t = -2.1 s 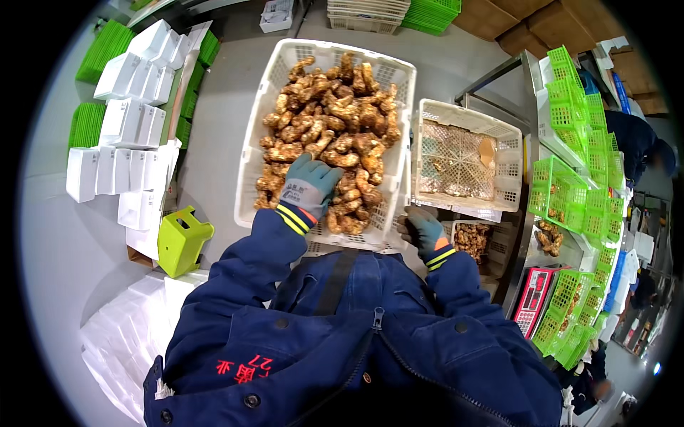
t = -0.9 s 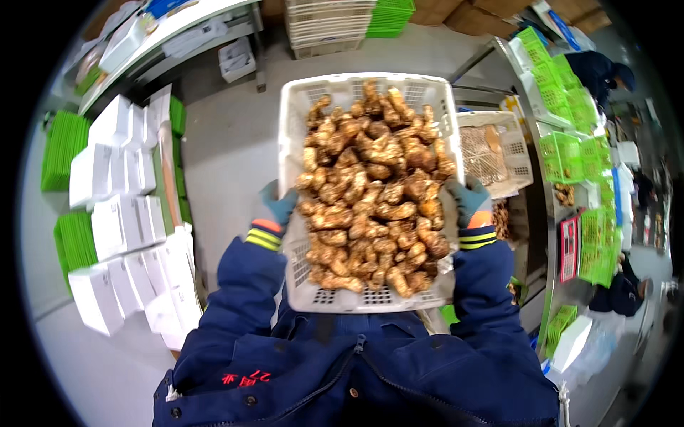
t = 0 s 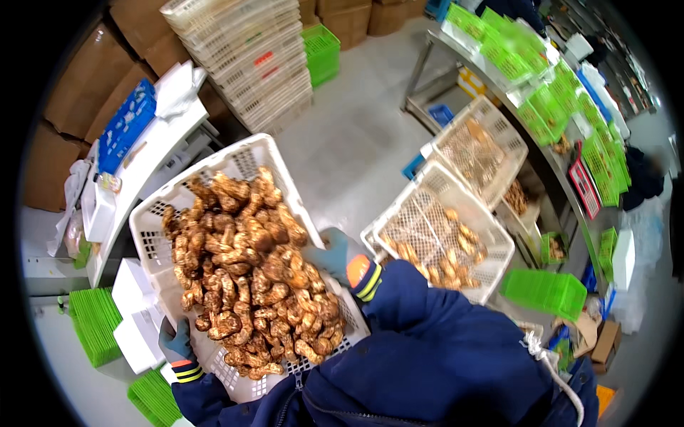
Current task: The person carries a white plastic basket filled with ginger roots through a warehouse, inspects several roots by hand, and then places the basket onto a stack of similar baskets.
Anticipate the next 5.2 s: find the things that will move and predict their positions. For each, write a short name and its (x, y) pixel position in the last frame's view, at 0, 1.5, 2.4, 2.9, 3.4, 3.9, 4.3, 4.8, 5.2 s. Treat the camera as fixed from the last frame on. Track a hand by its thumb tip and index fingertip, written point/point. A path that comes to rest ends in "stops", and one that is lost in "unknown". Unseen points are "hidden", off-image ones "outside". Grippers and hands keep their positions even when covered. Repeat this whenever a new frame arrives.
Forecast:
white plastic basket of ginger roots: (251, 272) (331, 32) outside outside outside outside outside outside outside
left hand: (180, 319)/(176, 310) (273, 46)/(273, 46) outside outside outside outside outside outside outside
right hand: (306, 253)/(316, 250) (379, 46)/(384, 51) (429, 13)/(431, 17) (445, 7)/(447, 9) outside outside outside outside outside

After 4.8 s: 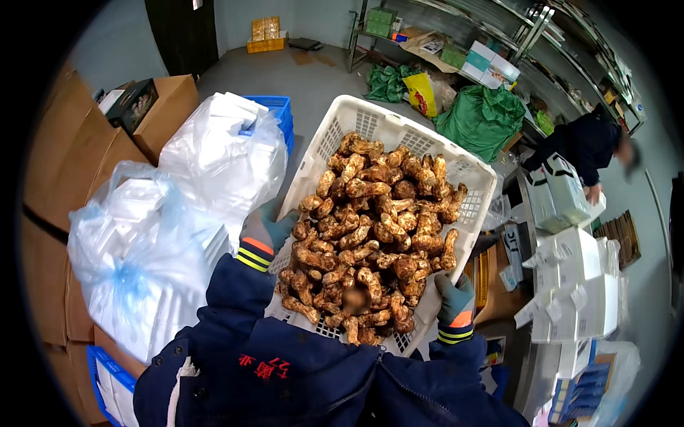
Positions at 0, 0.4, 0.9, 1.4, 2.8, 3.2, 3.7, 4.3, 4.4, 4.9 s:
white plastic basket of ginger roots: (372, 230) (314, 146) (345, 92) (330, 78) (256, 11) (241, 7) (255, 8) (254, 25) (238, 31) (217, 48)
left hand: (292, 214)/(283, 202) (252, 141)/(252, 139) (304, 85)/(301, 86) (291, 81)/(285, 83) (207, 30)/(204, 35) (199, 27)/(196, 32) (215, 18)/(214, 23) (223, 37)/(222, 40) (211, 43)/(211, 45) (183, 68)/(183, 71)
right hand: (440, 279)/(443, 279) (378, 172)/(379, 176) (398, 113)/(399, 116) (377, 90)/(377, 91) (305, 7)/(307, 8) outside outside/(299, 2) (283, 19)/(286, 20) (267, 24)/(270, 25) (258, 33)/(260, 36)

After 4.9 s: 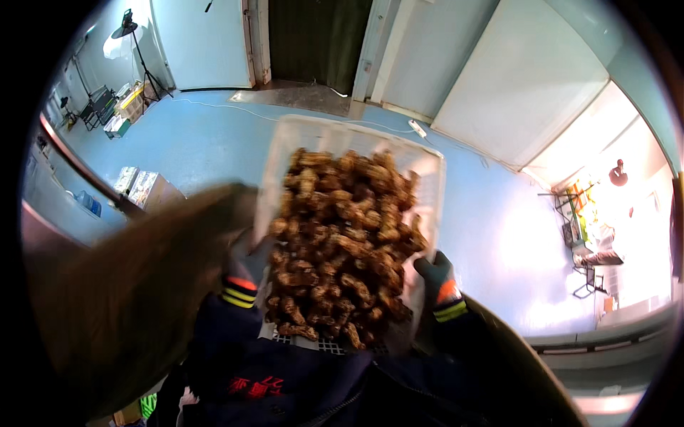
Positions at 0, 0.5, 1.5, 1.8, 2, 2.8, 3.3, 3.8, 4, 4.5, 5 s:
white plastic basket of ginger roots: (344, 237) outside outside outside outside outside (538, 409) (545, 391) (542, 385) (538, 350) (537, 306)
left hand: (265, 242)/(263, 238) outside outside outside outside outside outside outside outside (499, 426)/(475, 423) (503, 382)/(467, 370)
right hand: (419, 259)/(417, 260) outside outside outside/(525, 423) (536, 407)/(534, 401) (511, 421)/(507, 418) (562, 362)/(555, 358) (566, 349)/(559, 343) (563, 348)/(555, 340) (558, 320)/(552, 318) (555, 296)/(547, 293)

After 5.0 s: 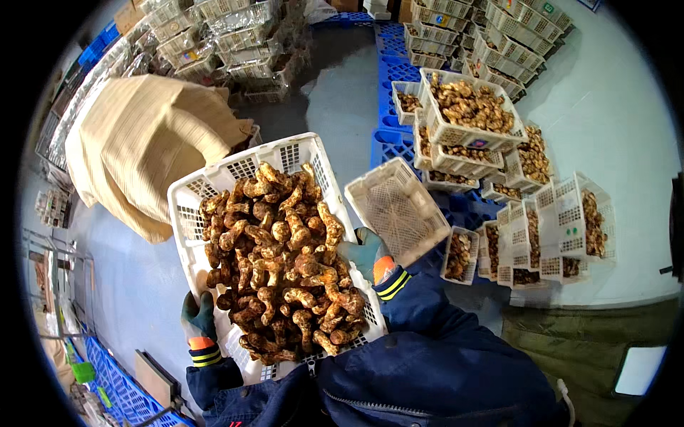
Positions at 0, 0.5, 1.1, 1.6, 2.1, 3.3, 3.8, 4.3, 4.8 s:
white plastic basket of ginger roots: (278, 258) (272, 196) (353, 176) (430, 150) (484, 88) (552, 123) (534, 110) (548, 120) (547, 110)
left hand: (207, 294)/(203, 287) (198, 230)/(198, 227) (274, 203)/(266, 197) (365, 168)/(350, 167) (426, 45)/(418, 42) (540, 89)/(544, 84) (503, 107)/(517, 104) (515, 102)/(526, 100) (511, 99)/(524, 97)
right hand: (340, 246)/(344, 244) (331, 182)/(335, 182) (411, 170)/(412, 170) (471, 148)/(469, 150) (520, 118)/(521, 124) (545, 141)/(542, 141) (538, 143)/(533, 142) (509, 155)/(516, 149) (495, 161)/(502, 156)

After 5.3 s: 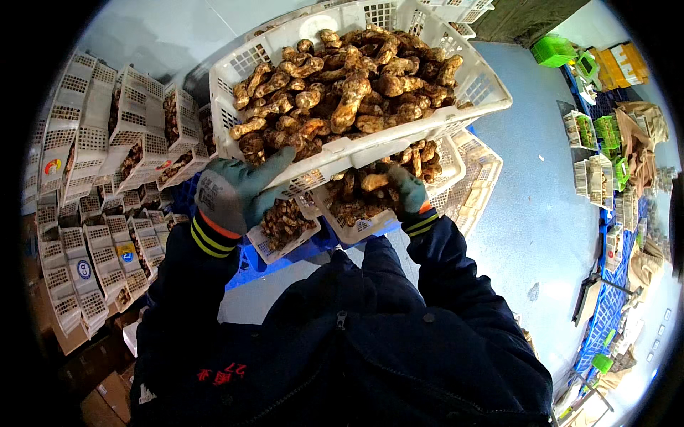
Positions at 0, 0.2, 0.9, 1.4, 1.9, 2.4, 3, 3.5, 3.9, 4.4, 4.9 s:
white plastic basket of ginger roots: (347, 94) (349, 97) (328, 83) (293, 70) (323, 107) (340, 100) (325, 76) (312, 67) (289, 76) (263, 83) (267, 73)
small brown ginger root: (376, 181) (387, 190) (410, 192) outside hidden hidden hidden hidden hidden hidden hidden
long brown ginger root: hidden hidden hidden hidden hidden hidden (413, 169) (367, 1) hidden hidden hidden
large thick-headed ginger root: hidden hidden hidden hidden hidden hidden hidden hidden hidden (283, 38) (260, 23)
left hand: (282, 187)/(292, 147) (280, 185)/(290, 149) (274, 190)/(280, 149) (254, 183)/(271, 145) (276, 186)/(282, 152) (275, 185)/(286, 151) (277, 185)/(283, 152) (284, 194)/(293, 159) (268, 198)/(277, 159) (255, 202)/(265, 172) (252, 203)/(267, 178)
right hand: (394, 169)/(377, 163) (400, 173)/(377, 165) (415, 192)/(404, 163) (369, 13)/outside (367, 218)/(374, 200) (339, 151)/(349, 137) (429, 182)/(432, 166) (412, 11)/(405, 6) outside (278, 43)/(293, 27) (280, 13)/(247, 23)

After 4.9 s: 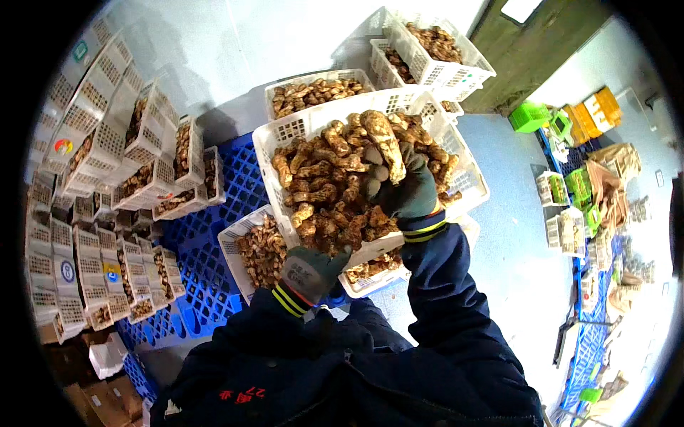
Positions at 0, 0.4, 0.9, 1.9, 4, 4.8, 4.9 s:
white plastic basket of ginger roots: (366, 173) (372, 181) (363, 190) (381, 198) (381, 198) (345, 208) (323, 219)
large thick-headed ginger root: (385, 143) (379, 177) (344, 216) (326, 241) (370, 246) (342, 275) (335, 284)
left hand: (332, 266)/(349, 249) (346, 265)/(360, 248) (336, 274)/(340, 258) (319, 215)/(330, 198) (364, 260)/(361, 235) (282, 261)/(262, 252) (275, 270)/(256, 259)
right hand: (403, 145)/(372, 136) (410, 180)/(365, 170) (359, 235)/(351, 206) (379, 289)/(373, 272) (364, 311)/(358, 299) (458, 173)/(457, 168) (435, 167)/(433, 166)

